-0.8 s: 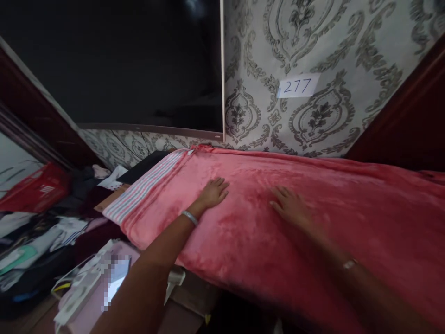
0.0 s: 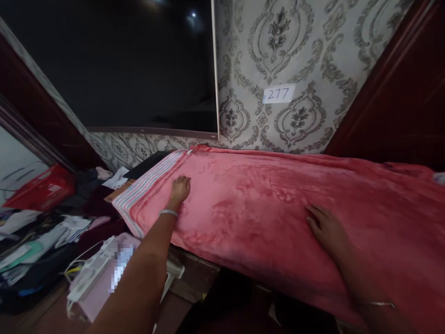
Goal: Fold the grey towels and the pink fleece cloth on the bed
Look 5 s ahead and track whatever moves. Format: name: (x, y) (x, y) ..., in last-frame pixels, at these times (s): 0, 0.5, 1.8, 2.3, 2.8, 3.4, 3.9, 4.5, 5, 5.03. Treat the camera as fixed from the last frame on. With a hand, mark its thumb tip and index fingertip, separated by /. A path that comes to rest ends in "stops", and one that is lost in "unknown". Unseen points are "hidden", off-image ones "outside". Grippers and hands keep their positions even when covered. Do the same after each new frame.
pink fleece cloth: (292, 213) (292, 217) (271, 206) (272, 206) (273, 207) (271, 204) (270, 205) (270, 206) stops
left hand: (188, 182)/(191, 179) (189, 181)/(191, 178) (179, 175)/(179, 170) (173, 172)/(175, 170) (165, 169)/(166, 169) (167, 169)/(166, 170) (171, 170)/(170, 172) stops
right hand: (308, 216)/(303, 207) (281, 201)/(278, 197) (263, 192)/(262, 196) (259, 196)/(257, 196) (262, 192)/(261, 189) (266, 197)/(265, 192) (274, 190)/(272, 193) (274, 190)/(273, 191) (265, 197)/(268, 200) (265, 197)/(268, 200)

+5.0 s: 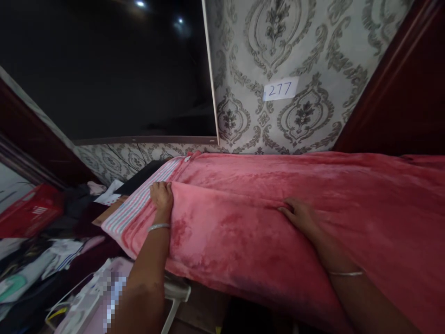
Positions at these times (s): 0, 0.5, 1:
pink fleece cloth: (285, 221) (293, 227) (292, 239)
left hand: (168, 184)/(169, 187) (161, 192)/(163, 192) (156, 198)/(159, 196)
right hand: (279, 206)/(282, 209) (288, 208)/(289, 209) (300, 222)/(305, 221)

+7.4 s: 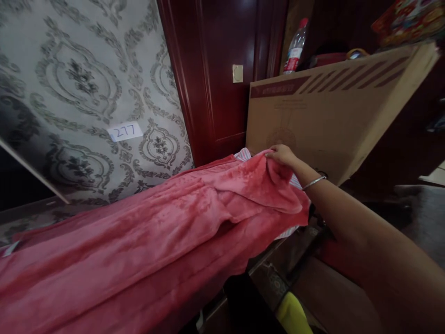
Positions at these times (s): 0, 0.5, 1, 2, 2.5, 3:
pink fleece cloth: (153, 241) (150, 252) (150, 253) (153, 258) (152, 260) (142, 269)
right hand: (265, 155)/(266, 155) (222, 184)/(210, 170) (260, 195)/(252, 182) (263, 227)/(250, 217) (240, 202)/(238, 204) (222, 232)/(215, 217)

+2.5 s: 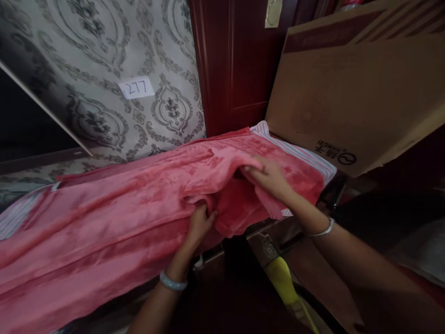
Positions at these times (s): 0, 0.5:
pink fleece cloth: (160, 209) (151, 214)
left hand: (217, 210)/(211, 210) (222, 202)/(222, 198)
right hand: (247, 170)/(245, 172) (226, 195)/(220, 182)

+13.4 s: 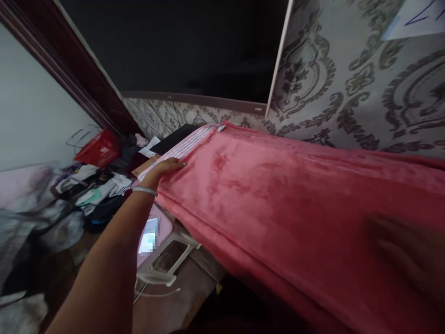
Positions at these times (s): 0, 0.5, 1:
pink fleece cloth: (327, 213) (370, 256) (334, 233)
left hand: (185, 163)/(181, 164) (170, 171)/(164, 175) (251, 164)/(252, 153)
right hand: (390, 247)/(367, 218) (335, 273)/(323, 242) (358, 281)/(331, 240)

